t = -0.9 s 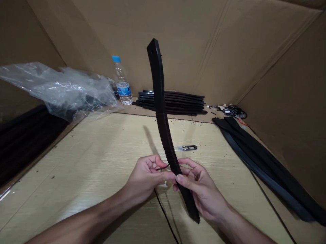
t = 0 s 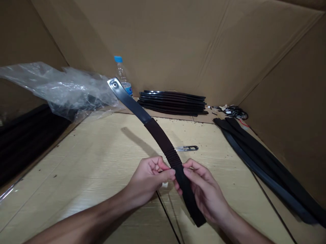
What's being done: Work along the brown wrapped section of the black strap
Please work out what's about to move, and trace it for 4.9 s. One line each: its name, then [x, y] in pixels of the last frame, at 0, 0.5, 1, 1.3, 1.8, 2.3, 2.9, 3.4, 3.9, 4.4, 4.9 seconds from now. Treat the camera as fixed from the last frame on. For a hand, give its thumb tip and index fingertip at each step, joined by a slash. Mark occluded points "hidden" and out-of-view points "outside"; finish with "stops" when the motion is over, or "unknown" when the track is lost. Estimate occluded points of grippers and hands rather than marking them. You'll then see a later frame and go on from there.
black strap with brown wrapped section: [167, 146] [168, 151] [172, 159] [173, 155] [172, 154] [172, 155] [172, 155] [172, 155] [172, 155] [173, 156] [171, 155]
left hand: [179, 172]/[169, 174] [180, 175]/[167, 172] [180, 173]/[167, 178] [182, 180]/[169, 177] [181, 175]/[169, 177] [178, 172]/[168, 175] [179, 172]/[167, 176] [179, 172]/[167, 175] [179, 173]/[166, 176] [180, 171]/[172, 171] [183, 173]/[175, 179]
right hand: [184, 168]/[184, 171] [178, 180]/[176, 161] [175, 183]/[183, 181] [174, 184]/[185, 182] [178, 175]/[183, 179] [176, 173]/[181, 178] [177, 174]/[183, 178] [176, 173]/[183, 177] [176, 173]/[184, 178] [178, 170]/[183, 177] [177, 170]/[182, 177]

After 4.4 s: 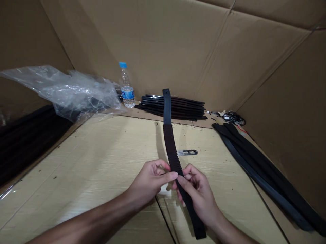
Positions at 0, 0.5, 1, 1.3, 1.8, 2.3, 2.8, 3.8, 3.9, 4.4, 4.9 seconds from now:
thin brown cord: [165, 218] [164, 220] [168, 221] [168, 220] [169, 223] [168, 221] [168, 220] [169, 222] [169, 223] [167, 217] [170, 217]
left hand: [180, 174]/[172, 175] [183, 177]/[175, 183] [183, 176]/[177, 182] [181, 174]/[173, 182] [182, 175]/[176, 181] [181, 174]/[174, 180] [180, 175]/[175, 181] [180, 172]/[170, 182] [180, 172]/[169, 183] [177, 167]/[166, 173] [182, 178]/[180, 178]
right hand: [178, 174]/[183, 181] [177, 174]/[181, 181] [178, 166]/[184, 181] [178, 168]/[183, 181] [178, 168]/[186, 181] [178, 167]/[186, 182] [179, 170]/[178, 191] [176, 167]/[180, 192] [176, 167]/[182, 194] [180, 167]/[176, 187] [177, 184]/[184, 181]

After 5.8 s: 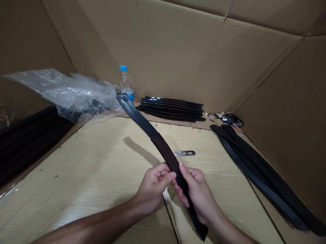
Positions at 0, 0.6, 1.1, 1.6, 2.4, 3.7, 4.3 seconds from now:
black strap with brown wrapped section: [170, 159] [169, 160] [168, 160] [174, 152] hidden [176, 149] [167, 158]
thin brown cord: [170, 217] [167, 215] [168, 221] [187, 234] outside [180, 205] [170, 197]
left hand: [179, 172]/[171, 181] [179, 174]/[169, 177] [181, 173]/[170, 180] [191, 165]/[181, 171] unknown
right hand: [178, 162]/[175, 184] [177, 167]/[173, 180] [177, 163]/[175, 182] [191, 173]/[186, 168] outside [195, 179]/[184, 165] [173, 190]/[174, 188]

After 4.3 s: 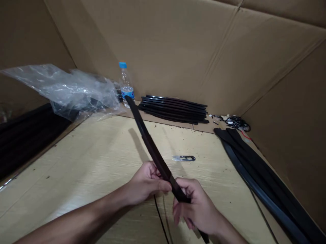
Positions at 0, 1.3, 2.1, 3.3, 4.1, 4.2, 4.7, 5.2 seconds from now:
black strap with brown wrapped section: [162, 166] [167, 167] [167, 167] [167, 169] [167, 168] [167, 167] [165, 166] [167, 172]
thin brown cord: [160, 217] [156, 216] [156, 217] [151, 217] [151, 209] [151, 208] [152, 204] [153, 207]
left hand: [177, 188]/[172, 184] [167, 168]/[156, 177] [171, 180]/[163, 179] [175, 185]/[171, 194] [173, 183]/[164, 196] [172, 183]/[163, 196] [171, 176]/[168, 191] [173, 187]/[180, 196]
right hand: [166, 204]/[167, 199] [176, 175]/[167, 184] [167, 189]/[172, 191] [175, 174]/[175, 197] unknown

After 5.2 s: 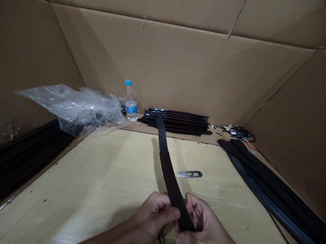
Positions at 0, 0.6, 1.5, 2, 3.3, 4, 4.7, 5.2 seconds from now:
black strap with brown wrapped section: [174, 192] [176, 192] [170, 186] [175, 192] [171, 193] [176, 191] [170, 187] [175, 189]
thin brown cord: [161, 239] outside outside outside outside outside outside outside
left hand: [182, 211]/[190, 222] [183, 211]/[182, 231] [180, 201]/[184, 215] [182, 206]/[173, 227] [181, 209]/[181, 211] [185, 212]/[188, 228] [182, 207]/[183, 211] [185, 209]/[188, 228]
right hand: [179, 243]/[190, 218] [184, 196]/[185, 221] [179, 225]/[182, 213] [185, 194]/[185, 216] [177, 227]/[177, 205] [183, 195]/[183, 217] [175, 224]/[177, 206] [185, 194]/[185, 214]

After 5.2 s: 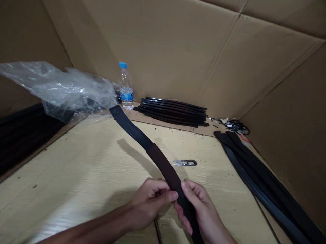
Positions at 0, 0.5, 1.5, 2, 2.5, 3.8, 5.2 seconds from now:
black strap with brown wrapped section: [171, 176] [186, 166] [197, 158] [197, 158] stops
thin brown cord: [158, 231] [159, 219] [193, 203] stops
left hand: [180, 194]/[182, 210] [168, 169]/[174, 190] [140, 148]/[167, 151] [142, 148]/[168, 153] [143, 148]/[169, 153] [144, 149]/[164, 149] [176, 184]/[173, 185]
right hand: [180, 180]/[180, 199] [191, 169]/[190, 186] [202, 166]/[199, 179] [202, 166]/[198, 180] stops

